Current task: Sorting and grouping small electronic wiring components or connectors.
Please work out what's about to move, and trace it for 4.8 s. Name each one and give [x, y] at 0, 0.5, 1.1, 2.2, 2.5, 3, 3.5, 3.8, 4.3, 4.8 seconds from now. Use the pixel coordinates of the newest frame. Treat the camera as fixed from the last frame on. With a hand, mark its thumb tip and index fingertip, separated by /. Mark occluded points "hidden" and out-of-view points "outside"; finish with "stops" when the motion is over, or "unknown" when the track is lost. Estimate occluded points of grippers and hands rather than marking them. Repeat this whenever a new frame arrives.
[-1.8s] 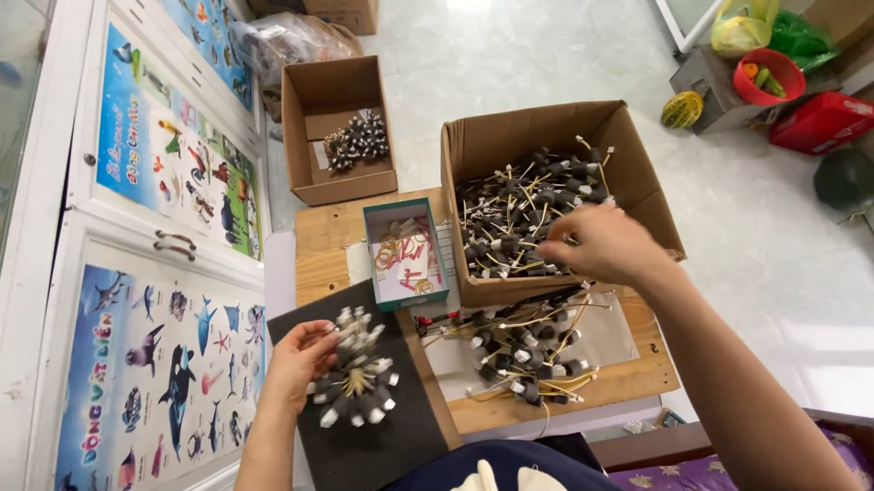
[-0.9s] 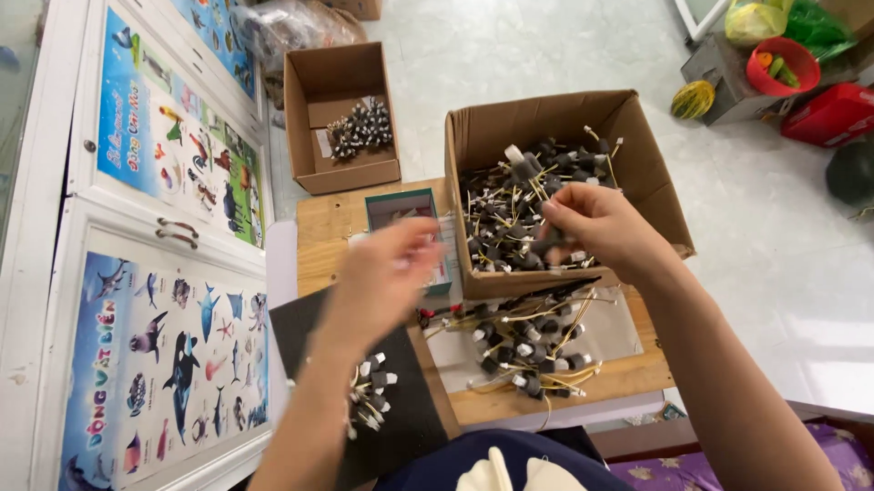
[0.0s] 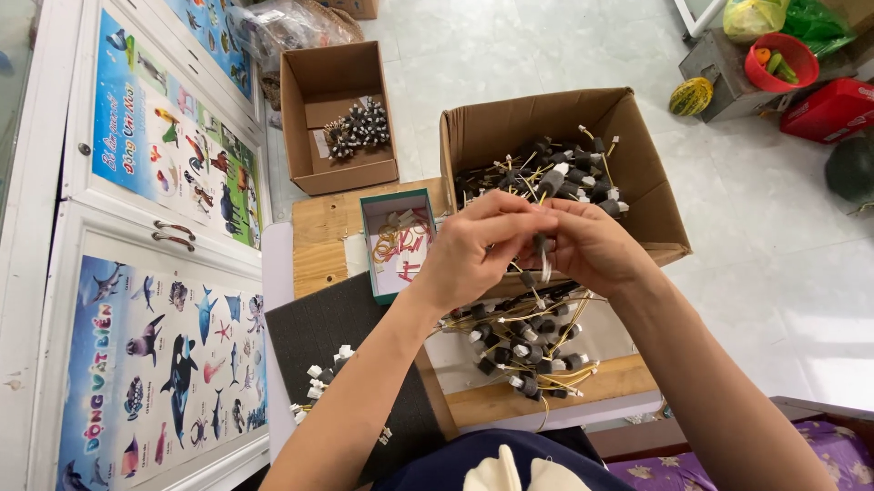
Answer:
bundle of yellow wires with grey foam and white connectors: [544, 225] [482, 220] [499, 242] [467, 238] [468, 232] [433, 227] [459, 233] [422, 203] [445, 220] [448, 218]
left hand: [525, 237]/[550, 223] [496, 208]/[494, 203] [528, 264]/[535, 218] [484, 194]/[492, 221] [477, 178]/[492, 192] [403, 160]/[420, 189] [411, 160]/[462, 166] [380, 150]/[406, 171] [485, 188]/[477, 180] [434, 162]/[451, 191]
right hand: [541, 207]/[527, 216] [501, 273]/[501, 269] [525, 273]/[516, 257] [532, 254]/[535, 260] [509, 236]/[509, 243] [490, 255]/[507, 239] [513, 218]/[509, 231] [501, 210]/[509, 213] [545, 208]/[540, 208] [594, 171]/[588, 179]

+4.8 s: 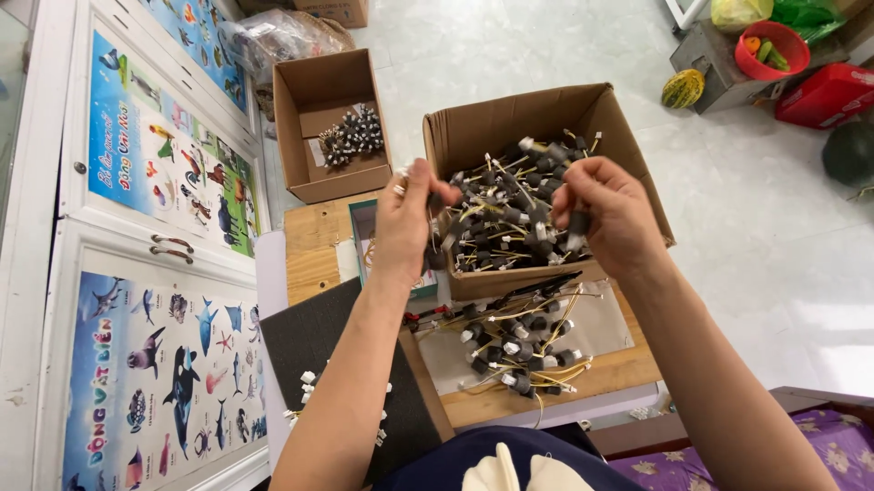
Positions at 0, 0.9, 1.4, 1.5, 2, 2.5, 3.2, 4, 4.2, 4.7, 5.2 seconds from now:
bundle of yellow wires with grey foam and white connectors: [434, 218] [463, 211] [478, 205] [474, 205] [448, 199] [460, 206] [445, 237] [452, 229] [450, 219] [420, 176] [439, 193]
left hand: [417, 164]/[437, 192] [438, 161]/[472, 166] [452, 169]/[483, 161] [446, 169]/[478, 160] [415, 170]/[445, 158] [455, 193]/[462, 158] [435, 178]/[457, 190] [469, 160]/[476, 161] [459, 155]/[465, 163] [421, 117]/[435, 120] [420, 125]/[447, 154]
right hand: [579, 166]/[574, 175] [495, 190]/[479, 197] [533, 171]/[496, 156] [536, 173]/[488, 161] [539, 168]/[506, 162] [476, 220]/[474, 232] [521, 220]/[532, 188] [522, 207]/[518, 197] [510, 224]/[512, 199] [543, 203]/[536, 194] [559, 174]/[550, 174]

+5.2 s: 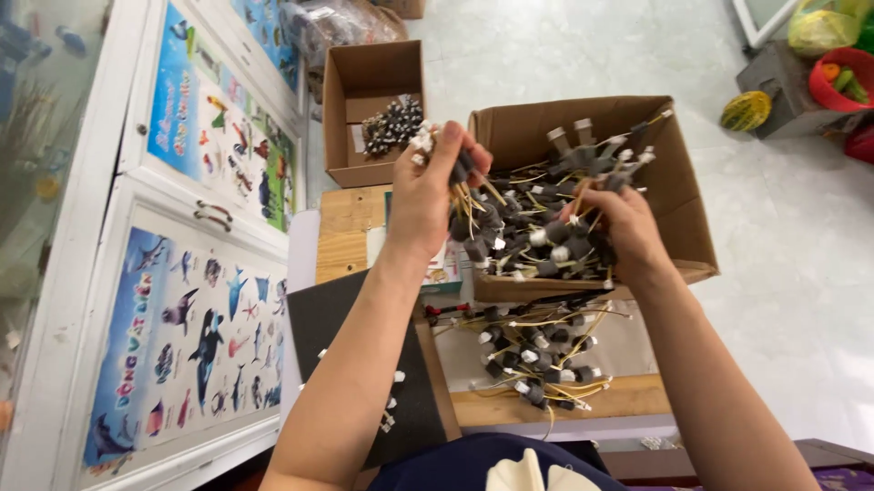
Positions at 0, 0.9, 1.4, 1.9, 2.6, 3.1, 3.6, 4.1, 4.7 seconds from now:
bundle of yellow wires with grey foam and white connectors: [462, 198] [500, 216] [504, 219] [510, 222] [435, 174] [501, 210] [505, 223] [499, 221] [473, 207]
left hand: [451, 129]/[475, 160] [529, 162]/[539, 167] [542, 163]/[551, 160] [545, 174]/[542, 185] [407, 112]/[423, 133] [537, 157]/[537, 168] [562, 202]/[555, 190] [537, 187]/[530, 192] [486, 154]/[488, 160]
right hand: [587, 192]/[578, 190] [561, 207]/[540, 210] [550, 218]/[527, 218] [548, 212]/[532, 226] [599, 177]/[579, 179] [554, 222]/[542, 207] [538, 234]/[531, 241] [548, 217]/[564, 147] [564, 202]/[554, 201]

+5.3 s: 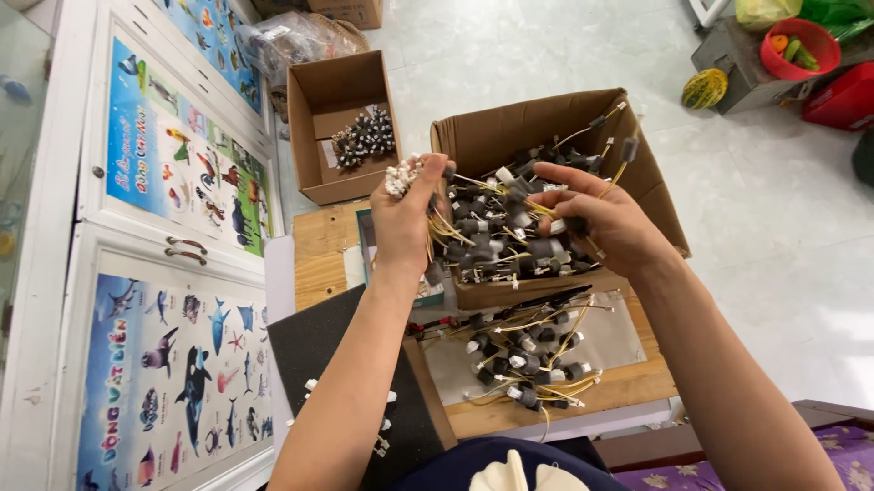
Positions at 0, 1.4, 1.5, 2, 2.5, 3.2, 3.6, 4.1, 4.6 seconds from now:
bundle of yellow wires with grey foam and white connectors: [437, 218] [480, 225] [482, 225] [483, 229] [490, 237] [481, 223] [453, 210] [480, 219] [457, 217]
left hand: [447, 162]/[457, 168] [519, 186]/[522, 172] [522, 190]/[522, 180] [516, 206]/[521, 190] [549, 265]/[569, 239] [511, 187]/[515, 179] [451, 145]/[462, 154] [492, 159]/[497, 148] [442, 153]/[456, 163]
right hand: [559, 208]/[537, 169] [524, 223]/[521, 168] [520, 224]/[518, 167] [569, 175]/[536, 172] [550, 175]/[510, 181] [514, 229]/[526, 221] [494, 266]/[472, 249] [520, 202]/[516, 188] [518, 236]/[516, 174]

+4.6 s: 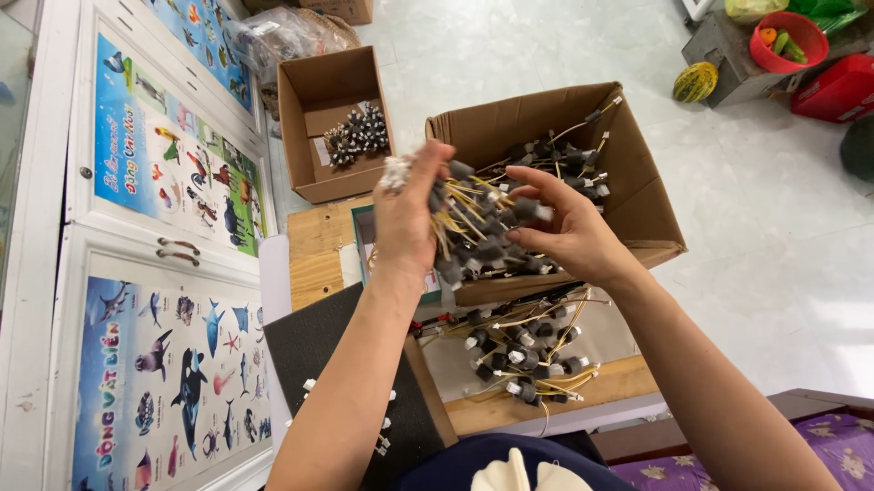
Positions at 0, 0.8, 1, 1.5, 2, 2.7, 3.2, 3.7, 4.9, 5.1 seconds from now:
bundle of yellow wires with grey foam and white connectors: [451, 215] [457, 219] [439, 209] [406, 198] [457, 257] [461, 302] [503, 269] [499, 269] [449, 382] [509, 297]
left hand: [434, 151]/[449, 161] [460, 160]/[457, 174] [424, 150]/[424, 167] [393, 140]/[397, 153] [486, 196]/[474, 207] [438, 220]/[464, 212] [391, 232]/[396, 238] [408, 244]/[407, 238] [508, 333]/[524, 300] [451, 270]/[450, 274]
right hand: [512, 234]/[509, 172] [517, 209]/[516, 174] [523, 214]/[518, 197] [540, 227]/[519, 217] [433, 301]/[426, 254] [478, 303]/[469, 316] [508, 249]/[481, 278] [502, 251]/[469, 265] [492, 365]/[478, 350] [507, 331]/[495, 329]

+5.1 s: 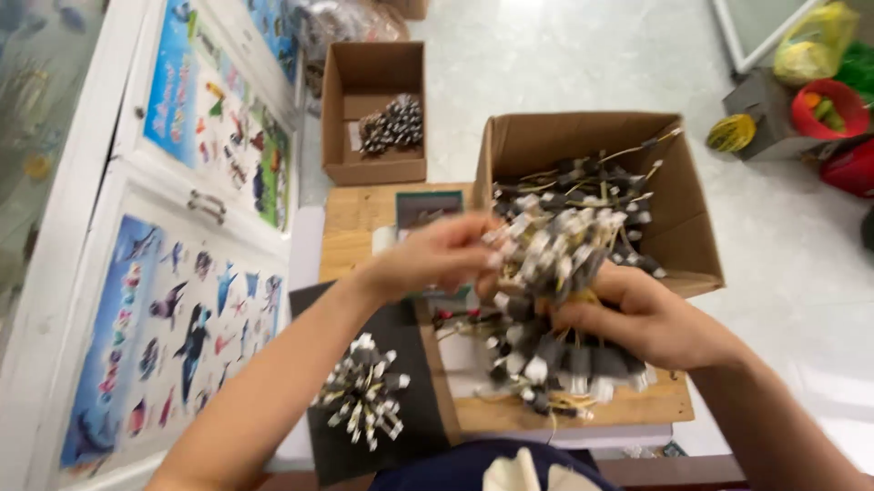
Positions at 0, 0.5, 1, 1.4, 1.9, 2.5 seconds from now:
bundle of yellow wires with grey foam and white connectors: [563, 293] [562, 301] [533, 272] [604, 214] [544, 277] [522, 269]
yellow rubber band: [557, 295] [560, 296] [540, 290] [602, 236] [544, 273] hidden
left hand: [509, 258]/[507, 262] [518, 310]/[533, 306] [527, 340]/[519, 337] [540, 295]/[558, 258] [466, 223]/[465, 176] [498, 254]/[431, 178]
right hand: [558, 325]/[542, 321] [564, 307]/[560, 325] [542, 291]/[525, 285] [604, 254]/[599, 247] [551, 276]/[528, 282] [515, 267]/[515, 271]

